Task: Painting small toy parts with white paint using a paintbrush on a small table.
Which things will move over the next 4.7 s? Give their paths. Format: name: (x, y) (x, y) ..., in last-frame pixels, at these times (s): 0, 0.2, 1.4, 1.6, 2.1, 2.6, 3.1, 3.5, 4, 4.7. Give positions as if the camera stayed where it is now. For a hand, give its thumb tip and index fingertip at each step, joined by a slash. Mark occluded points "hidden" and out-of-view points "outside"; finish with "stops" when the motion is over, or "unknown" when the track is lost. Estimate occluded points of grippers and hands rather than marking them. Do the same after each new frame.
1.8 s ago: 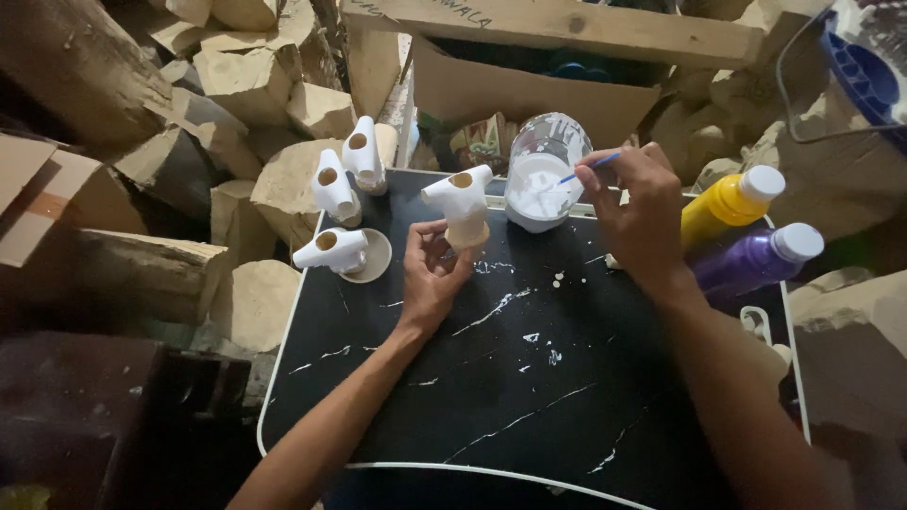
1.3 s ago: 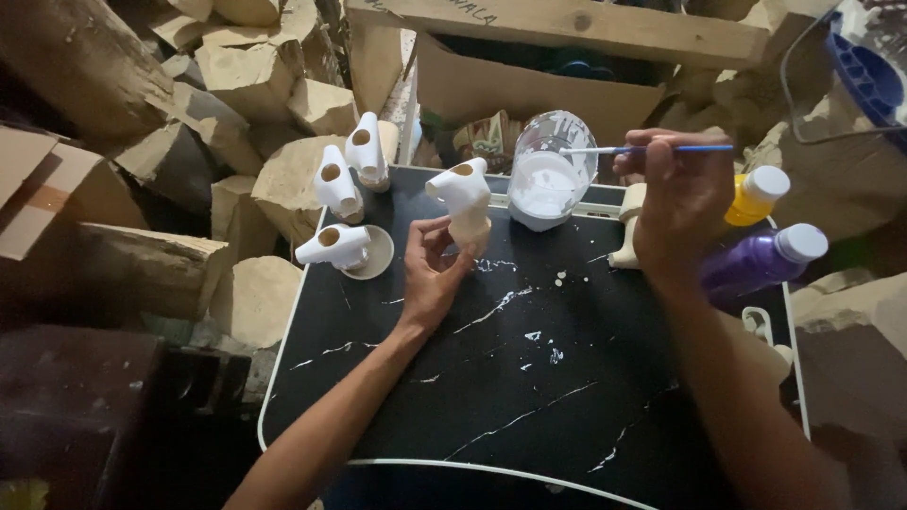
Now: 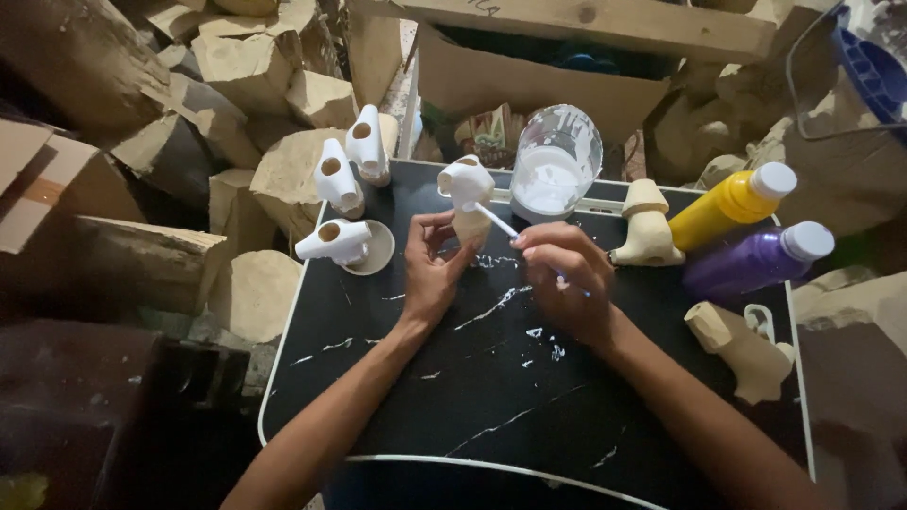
blue-handled paintbrush: (519, 241) (514, 245) (540, 231) (531, 244) (537, 230) (556, 236) (552, 237) (542, 242) (531, 241) (539, 247)
right hand: (526, 257)/(526, 264) (520, 260)/(512, 263) (547, 246)/(534, 252) (531, 254)/(521, 265) (548, 243)/(541, 252) (561, 234)/(558, 238) (550, 239)/(544, 241) (546, 246)/(539, 249) (535, 248)/(521, 250) (538, 250)/(530, 250)

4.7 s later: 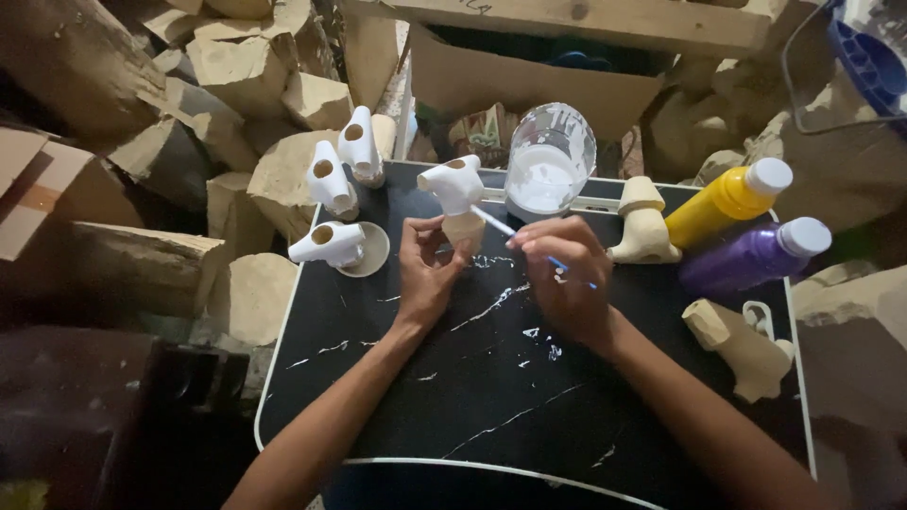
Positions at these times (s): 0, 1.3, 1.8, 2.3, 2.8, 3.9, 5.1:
half-painted white wooden toy part: (458, 197) (458, 198) (459, 201) (461, 207) (465, 203) (472, 206) (475, 202)
blue-handled paintbrush: (531, 245) (539, 242) (554, 224) (544, 234) (566, 240) (550, 245) (566, 233)
left hand: (473, 243)/(443, 221) (475, 249)/(442, 226) (467, 250)/(443, 225) (485, 258)/(447, 228) (485, 251)/(453, 228) (484, 253)/(457, 227) (489, 250)/(461, 221)
right hand: (531, 249)/(522, 249) (539, 244)/(535, 241) (561, 227)/(563, 220) (538, 232)/(556, 233) (561, 229)/(575, 234) (538, 239)/(541, 237) (559, 226)/(560, 228)

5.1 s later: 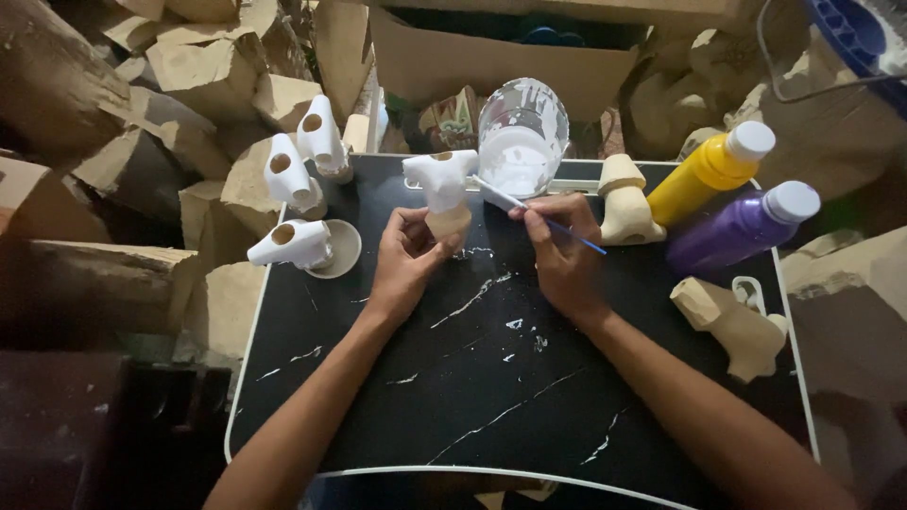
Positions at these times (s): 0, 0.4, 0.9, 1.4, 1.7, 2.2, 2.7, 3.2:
blue-handled paintbrush: (539, 215) (527, 229) (512, 240) (520, 235) (539, 224) (531, 215) (535, 213) (526, 225)
right hand: (531, 208)/(532, 210) (513, 221)/(517, 221) (500, 236)/(501, 237) (510, 229)/(514, 232) (530, 215)/(533, 217) (524, 210)/(527, 211) (526, 207)/(525, 206) (517, 219)/(519, 215)

